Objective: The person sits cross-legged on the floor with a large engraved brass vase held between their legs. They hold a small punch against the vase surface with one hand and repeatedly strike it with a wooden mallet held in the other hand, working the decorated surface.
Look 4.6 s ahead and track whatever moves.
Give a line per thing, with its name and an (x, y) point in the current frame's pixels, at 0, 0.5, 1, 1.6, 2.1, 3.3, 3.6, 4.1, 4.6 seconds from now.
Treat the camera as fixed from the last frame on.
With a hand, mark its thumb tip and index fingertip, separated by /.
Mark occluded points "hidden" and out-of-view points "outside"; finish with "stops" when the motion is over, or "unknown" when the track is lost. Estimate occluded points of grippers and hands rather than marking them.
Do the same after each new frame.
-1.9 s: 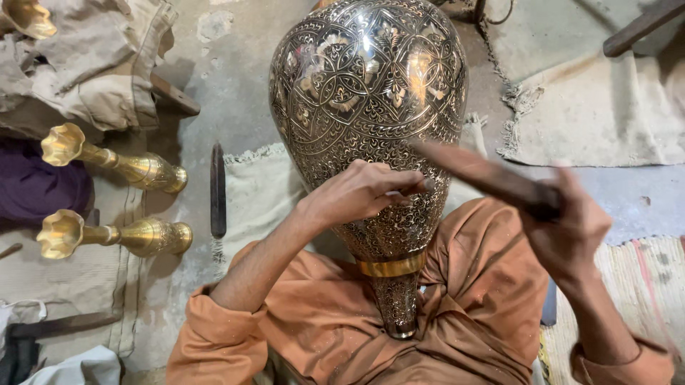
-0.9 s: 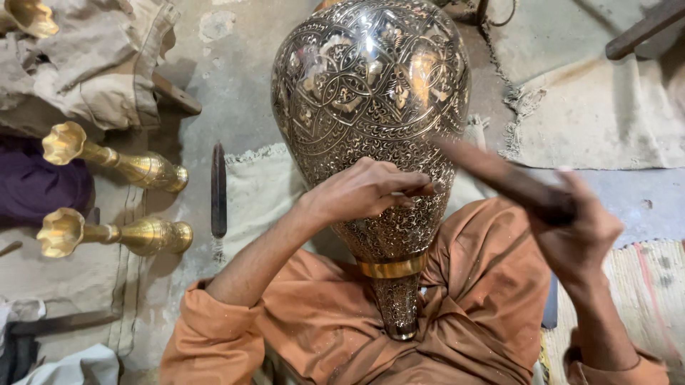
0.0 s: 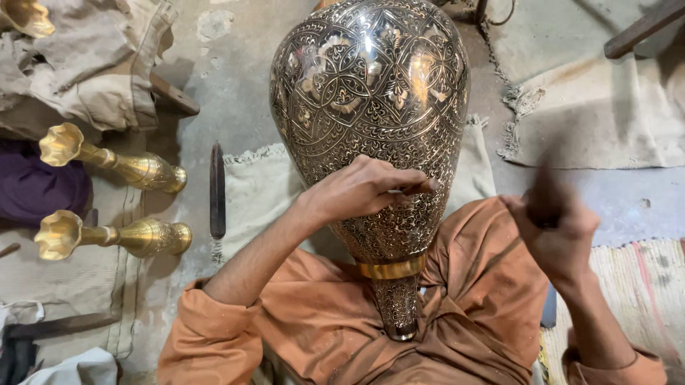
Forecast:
dark wooden mallet stick: (551, 176) (640, 193) (610, 206) (625, 185) (460, 186) (602, 189) (560, 210) (540, 198) (555, 197)
small metal punch: (422, 187) (421, 184) (422, 191) (423, 190) (417, 189) (424, 191) (424, 192) (321, 165) (349, 185)
left hand: (405, 201)/(431, 180) (403, 196)/(429, 178) (404, 201)/(431, 186) (406, 200)/(432, 186) (405, 198)/(432, 177) (405, 197)/(436, 185) (399, 200)/(437, 189) (334, 168)/(323, 160) (367, 202)/(362, 184)
right hand: (515, 201)/(543, 191) (555, 192)/(610, 171) (526, 195)/(571, 170) (529, 194)/(565, 178) (531, 203)/(523, 182) (513, 206)/(551, 191) (502, 217)/(535, 192) (502, 246)/(518, 247) (504, 259)/(522, 255)

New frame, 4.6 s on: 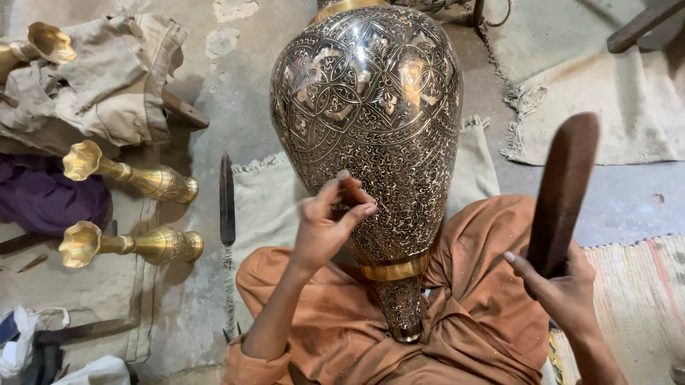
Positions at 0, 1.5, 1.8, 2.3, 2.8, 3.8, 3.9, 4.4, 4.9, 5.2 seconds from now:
dark wooden mallet stick: (562, 195) (457, 194) (474, 177) (489, 170) (498, 185) (578, 116) (488, 163) (621, 91) (443, 177) (505, 140)
small metal punch: (351, 189) (396, 199) (406, 190) (407, 190) (408, 191) (397, 187) (397, 187) (401, 189) (396, 193) (405, 187)
left hand: (369, 206)/(363, 188) (404, 202)/(414, 184) (400, 199)/(413, 177) (398, 203)/(409, 184) (411, 203)/(417, 179) (402, 197)/(400, 179) (401, 196)/(403, 177) (400, 198)/(400, 178) (398, 195)/(402, 184) (399, 197)/(407, 175)
right hand: (512, 259)/(531, 255) (506, 202)/(520, 177) (494, 210)/(523, 170) (501, 212)/(528, 174) (535, 216)/(545, 179) (531, 173)/(565, 156) (517, 180)/(520, 156) (518, 176)/(553, 130) (502, 186)/(495, 155) (502, 200)/(530, 147)

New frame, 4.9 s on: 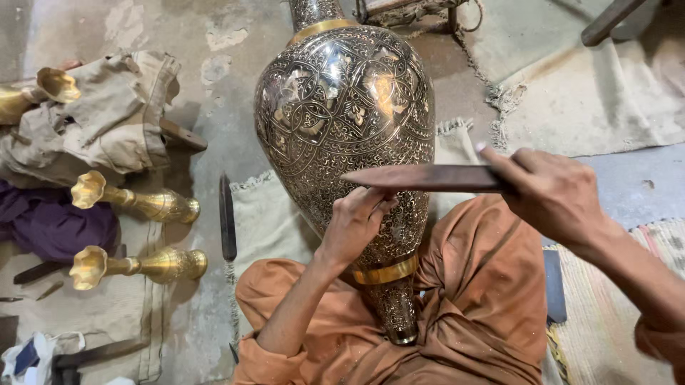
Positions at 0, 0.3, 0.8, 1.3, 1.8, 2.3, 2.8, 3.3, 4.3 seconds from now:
dark wooden mallet stick: (430, 179) (484, 138) (481, 152) (467, 186) (594, 112) (482, 169) (463, 178) (503, 173) (466, 183)
small metal punch: (385, 198) (393, 191) (397, 190) (402, 188) (405, 189) (404, 189) (408, 190) stops
left hand: (387, 200)/(390, 189) (389, 201)/(394, 179) (391, 201)/(401, 180) (395, 200)/(407, 178) (397, 203)/(408, 180) (401, 204)/(412, 177) (396, 205)/(412, 180) (403, 204)/(420, 180) (399, 206)/(419, 182)
right hand: (488, 183)/(477, 154) (488, 197)/(509, 143) (485, 203)/(500, 154) (506, 207)/(499, 175) (507, 186)/(537, 151) (494, 198)/(537, 158) (497, 202)/(510, 170) (489, 206)/(510, 177) (497, 203)/(511, 175)

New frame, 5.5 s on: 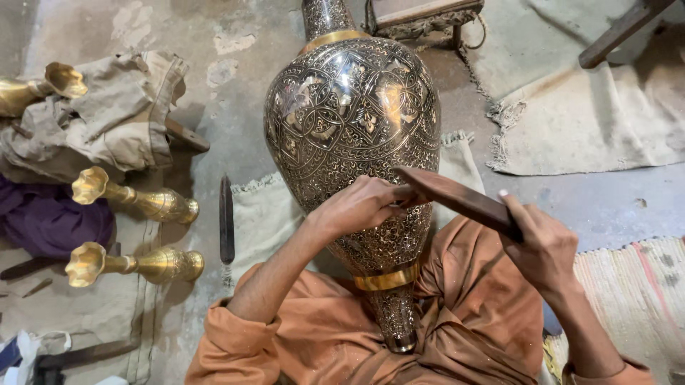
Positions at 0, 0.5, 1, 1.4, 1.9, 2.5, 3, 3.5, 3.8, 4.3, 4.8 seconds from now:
dark wooden mallet stick: (460, 200) (593, 169) (514, 207) (531, 188) (523, 166) (578, 151) (486, 191) (472, 180) (460, 177) (548, 164) (571, 147)
small metal punch: (412, 200) (417, 199) (399, 191) (402, 199) (400, 197) (397, 199) (401, 193) (400, 190) (399, 190) (405, 190) (409, 190)
left hand: (397, 211)/(420, 191) (399, 207)/(426, 191) (398, 208)/(407, 182) (395, 214)/(411, 188) (394, 212)/(410, 187) (393, 212)/(404, 191) (396, 207)/(409, 183) (389, 203)/(413, 179) (397, 206)/(413, 184) (399, 205)/(415, 181) (401, 205)/(417, 186)
right hand: (501, 227)/(504, 195) (515, 220)/(536, 207) (498, 261)/(511, 247) (512, 259)/(528, 227) (501, 226)/(553, 184) (504, 217)/(528, 205) (517, 230)/(535, 196) (492, 211)/(524, 176) (498, 206)/(516, 181) (490, 202)/(511, 190) (488, 208)/(523, 170)

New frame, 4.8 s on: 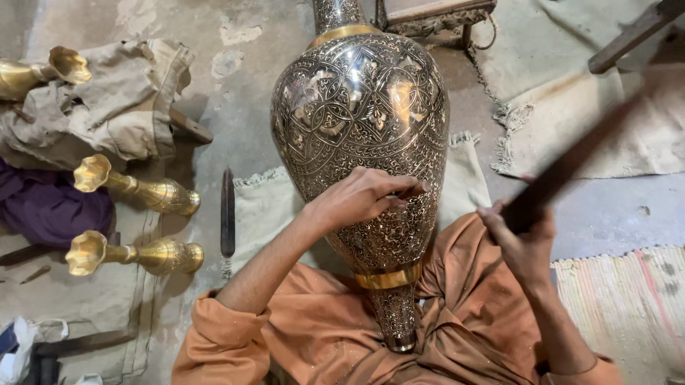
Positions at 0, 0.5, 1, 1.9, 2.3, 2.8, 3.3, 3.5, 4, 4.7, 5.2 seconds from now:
dark wooden mallet stick: (578, 152) (578, 176) (466, 191) (506, 187) (487, 173) (469, 153) (558, 81) (477, 136) (437, 161) (459, 146) (605, 76)
small metal punch: (413, 189) (420, 192) (421, 193) (398, 177) (398, 178) (391, 175) (392, 173) (394, 174) (393, 178) (399, 174) (400, 173)
left hand: (405, 205)/(421, 186) (406, 203)/(430, 187) (404, 202)/(427, 187) (406, 193)/(411, 166) (401, 188)/(399, 161) (392, 186)/(397, 163) (392, 187)/(391, 155) (388, 188)/(393, 161) (397, 187)/(400, 175) (394, 189)/(403, 165) (395, 190)/(404, 161)
right hand: (492, 210)/(528, 174) (512, 196)/(542, 198) (493, 218)/(513, 192) (509, 233)/(539, 202) (523, 214)/(536, 175) (521, 178)/(517, 143) (510, 168)/(540, 142) (519, 161)/(550, 116) (510, 177)/(497, 147) (505, 170)/(520, 132) (510, 160)/(549, 117)

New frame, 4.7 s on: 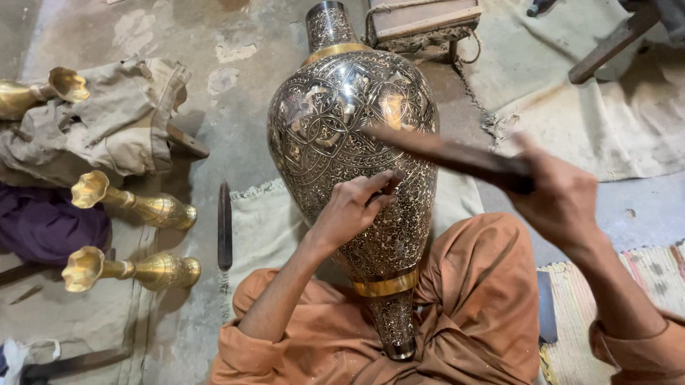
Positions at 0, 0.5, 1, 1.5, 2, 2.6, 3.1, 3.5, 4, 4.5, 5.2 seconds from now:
dark wooden mallet stick: (449, 155) (581, 86) (585, 83) (435, 171) (458, 184) (435, 158) (399, 160) (404, 164) (440, 139) (418, 172) (484, 185)
small metal punch: (393, 183) (393, 183) (394, 184) (394, 185) (392, 188) (372, 210) (373, 206) (376, 202) (379, 197) (378, 203) (374, 205)
left hand: (388, 198)/(396, 174) (389, 199)/(397, 171) (391, 198)/(400, 173) (391, 198)/(397, 182) (396, 200)/(398, 181) (388, 200)/(381, 195) (389, 202)/(381, 192) (390, 201)/(380, 185) (390, 202)/(387, 186) (392, 200)/(390, 187) (395, 213)/(389, 195)
right hand: (494, 177)/(506, 140) (498, 167)/(532, 125) (506, 168)/(533, 158) (490, 193)/(483, 163) (505, 218)/(502, 180) (501, 163)/(494, 135) (472, 173)/(462, 130) (478, 171)/(466, 128) (471, 173)/(486, 116) (508, 165)/(479, 142) (532, 221)/(531, 179)

